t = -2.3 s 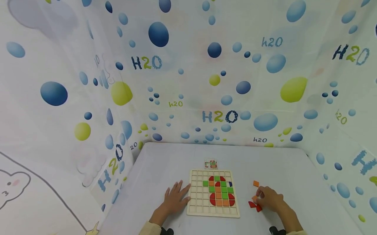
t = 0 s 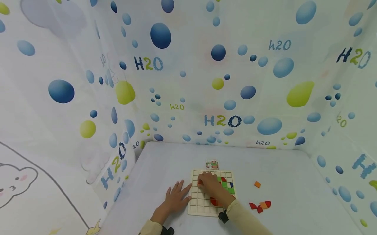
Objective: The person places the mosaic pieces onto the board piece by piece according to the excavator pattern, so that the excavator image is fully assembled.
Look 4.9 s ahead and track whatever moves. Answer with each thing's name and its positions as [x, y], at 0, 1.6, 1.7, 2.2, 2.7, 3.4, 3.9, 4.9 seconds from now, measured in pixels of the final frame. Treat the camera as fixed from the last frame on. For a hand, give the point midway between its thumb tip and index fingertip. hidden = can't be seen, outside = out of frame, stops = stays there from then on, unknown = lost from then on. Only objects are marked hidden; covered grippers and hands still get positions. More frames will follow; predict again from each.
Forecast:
red quarter-circle tile: [268, 204] [268, 204] [268, 204] hidden hidden [267, 197] [268, 198] [260, 192]
right hand: [194, 185] [196, 184] [197, 184] [226, 184] unknown

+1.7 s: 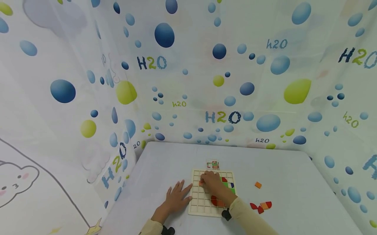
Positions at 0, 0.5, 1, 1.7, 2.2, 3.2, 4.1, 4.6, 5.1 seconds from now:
red quarter-circle tile: [269, 204] hidden hidden [268, 197] [269, 198] [261, 192] [224, 176] [202, 177] [197, 181]
right hand: [197, 184] [227, 184] unknown

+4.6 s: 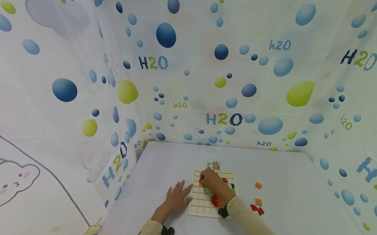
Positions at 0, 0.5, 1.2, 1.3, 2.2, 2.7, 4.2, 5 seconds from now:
red quarter-circle tile: [202, 178] [198, 182] stops
orange square tile: [258, 185] [258, 185] [258, 185] [258, 185] [258, 185] [258, 185] [251, 179] [214, 176]
right hand: [196, 180] [192, 184] [192, 186] [191, 186] [193, 183] [229, 173] [245, 179] [207, 178]

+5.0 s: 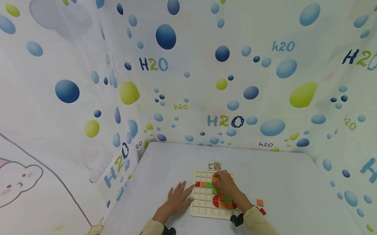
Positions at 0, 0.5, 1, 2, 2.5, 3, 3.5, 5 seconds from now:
orange square tile: [216, 177] [198, 188] stops
orange square tile: [260, 203] [260, 203] [260, 203] [260, 203] [260, 203] [259, 199] [257, 192] [198, 193]
right hand: [209, 179] [193, 188] [192, 190] [205, 185] [252, 195] [253, 198] [251, 191] [192, 194]

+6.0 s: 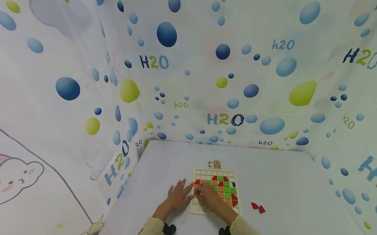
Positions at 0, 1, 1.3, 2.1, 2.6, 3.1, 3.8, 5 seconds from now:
red quarter-circle tile: [255, 206] [254, 205] [251, 199] [252, 195] [251, 198] [252, 201] [248, 194] [200, 193]
right hand: [191, 195] [250, 206] [247, 202] [245, 196] [242, 200] [244, 202] [243, 196] [195, 194]

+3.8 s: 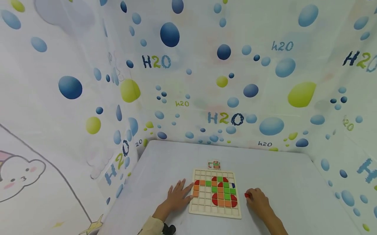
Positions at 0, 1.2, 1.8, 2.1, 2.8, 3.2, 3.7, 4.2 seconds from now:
red quarter-circle tile: [247, 195] [200, 194] [197, 197] [197, 199] stops
right hand: [242, 197] [194, 194] [191, 200] [191, 201] [189, 202] [189, 202] [213, 193] [253, 209]

